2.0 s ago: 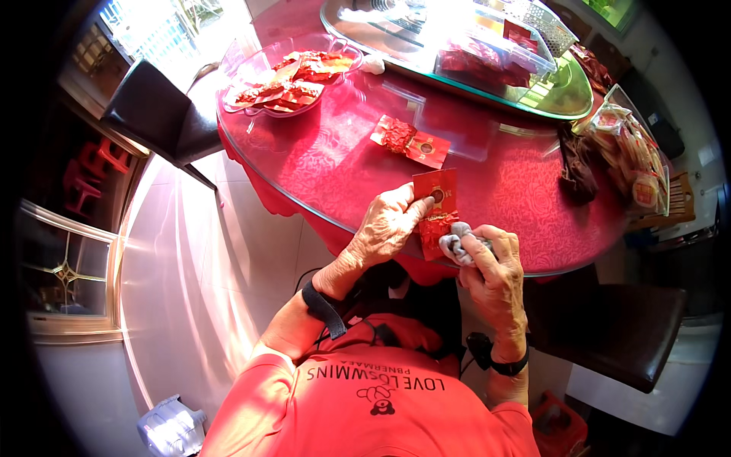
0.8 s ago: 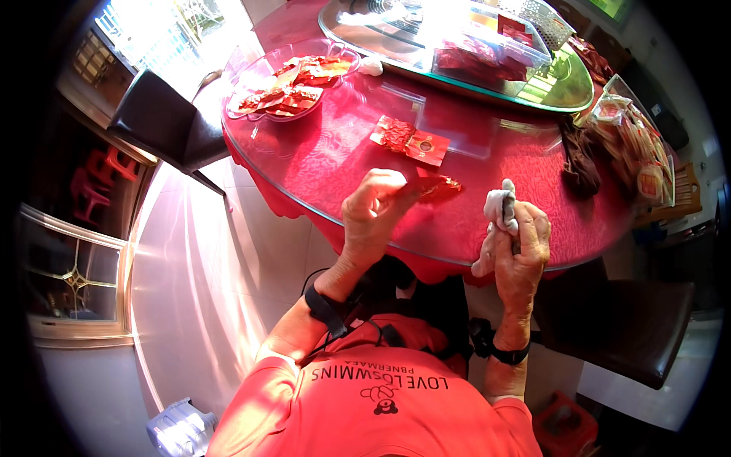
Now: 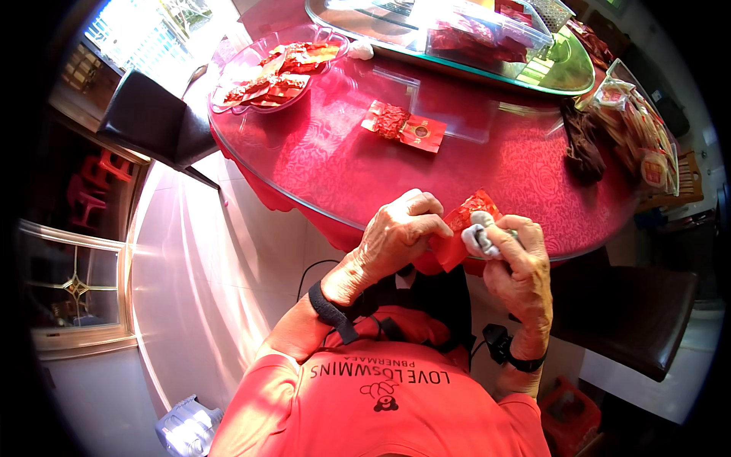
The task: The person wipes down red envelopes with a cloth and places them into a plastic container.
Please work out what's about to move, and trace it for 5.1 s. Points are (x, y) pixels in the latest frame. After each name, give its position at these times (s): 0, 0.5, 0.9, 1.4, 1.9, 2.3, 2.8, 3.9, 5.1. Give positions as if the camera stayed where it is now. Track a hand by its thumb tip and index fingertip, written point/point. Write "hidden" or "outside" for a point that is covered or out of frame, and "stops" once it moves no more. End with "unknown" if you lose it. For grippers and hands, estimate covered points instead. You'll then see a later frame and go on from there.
grey-white wiping cloth: (481, 234) (463, 191) (499, 207) (461, 265) (486, 223) (484, 222) (484, 224) (427, 202) (491, 204)
red foil packet with gold emblem: (461, 228) (455, 236) (466, 227) (465, 228) (371, 125) (272, 73) (284, 80) stops
red foil packet with gold emblem: (403, 126) (403, 126) (403, 126) (403, 126) (403, 126) (403, 126) (403, 126) (428, 214) (443, 206)
left hand: (428, 231)/(446, 230) (425, 231)/(444, 227) (427, 232)/(442, 226) (434, 231)/(440, 223) (377, 148)/(374, 136) (281, 78)/(272, 77) (321, 96)/(314, 86) (425, 238)/(420, 196) (436, 235)/(414, 176)
right hand: (493, 257)/(486, 227) (469, 206)/(470, 184) (508, 229)/(513, 198) (473, 280)/(466, 264) (501, 239)/(494, 216) (498, 238)/(494, 216) (496, 241)/(493, 217) (435, 220)/(440, 193) (503, 220)/(500, 194)

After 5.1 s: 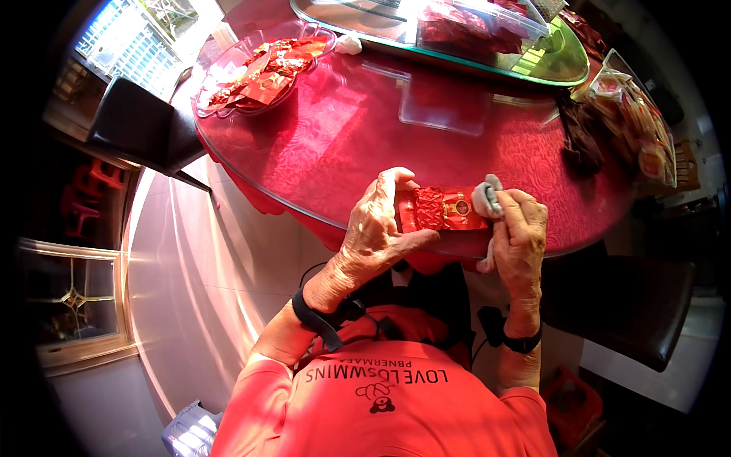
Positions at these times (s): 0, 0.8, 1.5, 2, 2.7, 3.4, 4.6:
grey-white wiping cloth: (488, 200) (500, 203) (483, 196) (460, 205) (428, 190) (426, 194) (412, 200)
red foil packet with gold emblem: (441, 209) (444, 210) (440, 212) (450, 234) (413, 205) (408, 211) (406, 215)
left hand: (433, 234)/(408, 174) (434, 237)/(407, 175) (430, 238)/(430, 193) (422, 249)/(438, 214) (404, 202)/(390, 180) (411, 211)/(401, 187) (407, 214)/(403, 191)
right hand: (501, 216)/(497, 190) (511, 227)/(507, 198) (498, 215)/(494, 187) (473, 225)/(471, 197) (450, 209)/(445, 177) (425, 204)/(423, 183) (427, 213)/(421, 180)

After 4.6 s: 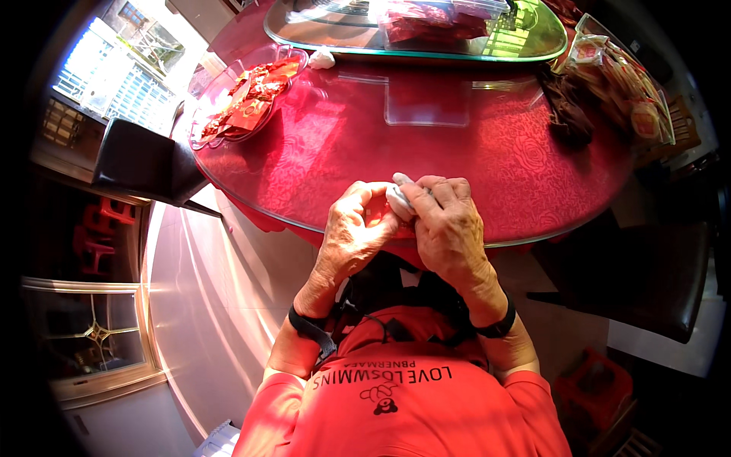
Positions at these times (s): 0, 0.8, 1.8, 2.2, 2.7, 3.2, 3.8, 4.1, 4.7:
grey-white wiping cloth: (401, 199) (435, 226) (424, 191) (471, 189) (468, 181) (464, 181) (436, 203) (461, 242) (453, 194)
red foil packet with gold emblem: (383, 214) (409, 199) (427, 222) (441, 209) (437, 211) (439, 211) (429, 231) (445, 216) (418, 208)
left hand: (400, 214)/(394, 191) (397, 198)/(396, 177) (412, 236)/(420, 228) (420, 246)/(424, 234) (423, 245)/(422, 235) (426, 251)/(433, 224) (428, 249)/(433, 228) (423, 255)/(434, 242) (416, 201)/(405, 189)
right hand: (418, 210)/(406, 178) (450, 238)/(438, 212) (448, 205)/(428, 175) (483, 210)/(467, 179) (481, 195)/(474, 169) (477, 200)/(464, 174) (446, 218)/(435, 202) (476, 255)/(456, 243) (467, 214)/(452, 184)

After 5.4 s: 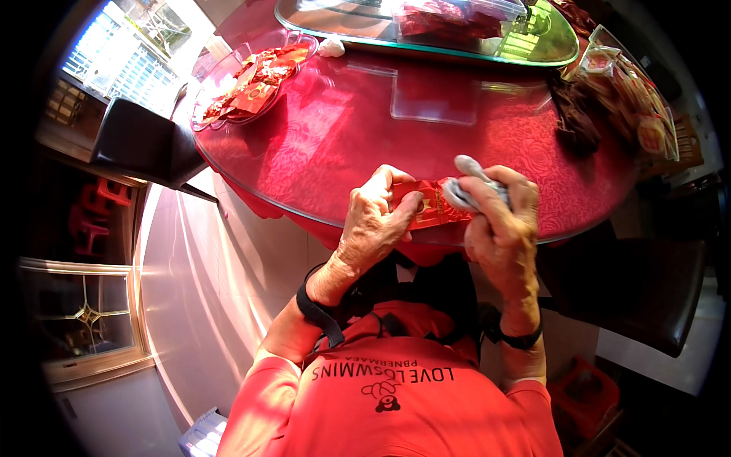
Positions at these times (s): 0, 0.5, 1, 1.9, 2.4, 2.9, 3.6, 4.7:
grey-white wiping cloth: (468, 189) (497, 202) (463, 196) (493, 242) (434, 232) (435, 196) (492, 204) (486, 208)
red foil packet with gold emblem: (429, 203) (437, 205) (434, 210) (437, 206) (439, 201) (413, 204) (369, 130) (244, 75)
left hand: (420, 196)/(411, 186) (421, 196)/(414, 191) (421, 197)/(414, 193) (417, 194)/(409, 192) (416, 193)/(408, 192) (418, 191)/(410, 191) (325, 133)/(321, 128) (225, 80)/(206, 65)
right hand: (480, 214)/(464, 186) (507, 223)/(494, 194) (478, 214)/(463, 186) (502, 254)/(487, 238) (441, 250)/(434, 233) (456, 215)/(438, 185) (504, 224)/(486, 193) (502, 228)/(486, 199)

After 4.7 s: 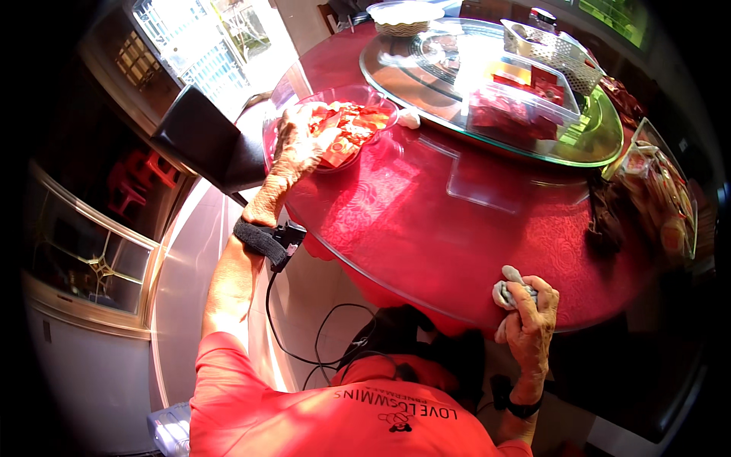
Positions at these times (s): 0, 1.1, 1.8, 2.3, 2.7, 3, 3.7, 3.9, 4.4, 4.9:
grey-white wiping cloth: (511, 294) (503, 297) (497, 309) (495, 311) (496, 307) (496, 307) (502, 296) (506, 294) (549, 282) (481, 274)
red foil packet with gold emblem: hidden (549, 92) (536, 81) (545, 75) (536, 56) (546, 101) (434, 169) (432, 159) (483, 274) (464, 277)
red foil packet with gold emblem: hidden hidden hidden hidden hidden hidden (474, 174) (479, 199) stops
red foil packet with gold emblem: hidden hidden hidden hidden hidden hidden hidden (449, 153) (447, 177) (447, 177)
left hand: (310, 123)/(295, 101) (518, 92)/(503, 85) (538, 96)/(535, 94) (541, 95)/(543, 95) (547, 66)/(542, 62) (533, 124)/(548, 114) (437, 182)/(416, 154) (438, 171)/(425, 155) (473, 279)/(478, 258) (469, 289)/(469, 260)
right hand: (520, 312)/(512, 286) (500, 318)/(501, 300) (499, 321)/(499, 306) (499, 326)/(497, 307) (499, 323)/(498, 304) (498, 318)/(500, 303) (504, 309)/(504, 293) (510, 305)/(508, 290) (546, 296)/(560, 272) (488, 290)/(489, 265)

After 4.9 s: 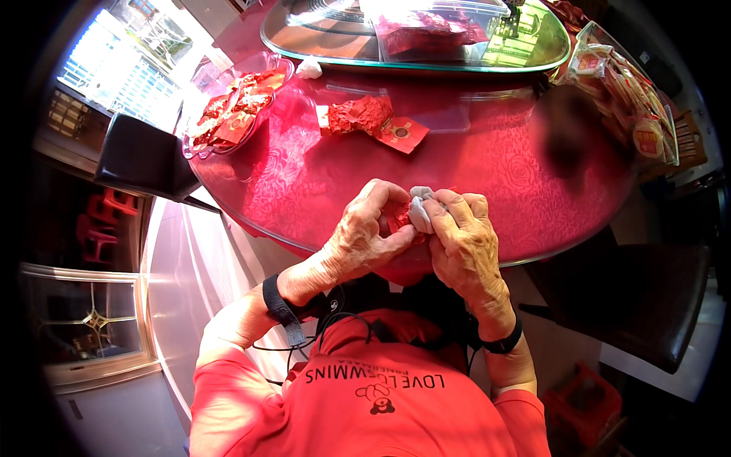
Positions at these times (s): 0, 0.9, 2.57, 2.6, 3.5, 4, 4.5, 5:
grey-white wiping cloth: (420, 211) (478, 214) (404, 219) (404, 221) (481, 229) (424, 222) (418, 206) (491, 225)
red foil packet with gold emblem: (402, 219) (430, 225) (394, 233) (393, 236) (409, 227) (403, 237) (403, 243) (408, 198)
left hand: (411, 231)/(403, 199) (409, 247)/(411, 208) (418, 247)/(408, 191) (418, 246)/(407, 191) (417, 215)/(420, 190) (413, 228)/(413, 203) (414, 230)/(418, 209) (391, 202)/(393, 191)
right hand: (434, 227)/(427, 199) (489, 234)/(483, 207) (423, 241)/(414, 209) (420, 241)/(410, 210) (480, 247)/(491, 219) (444, 241)/(436, 210) (431, 224)/(429, 195) (499, 243)/(501, 216)

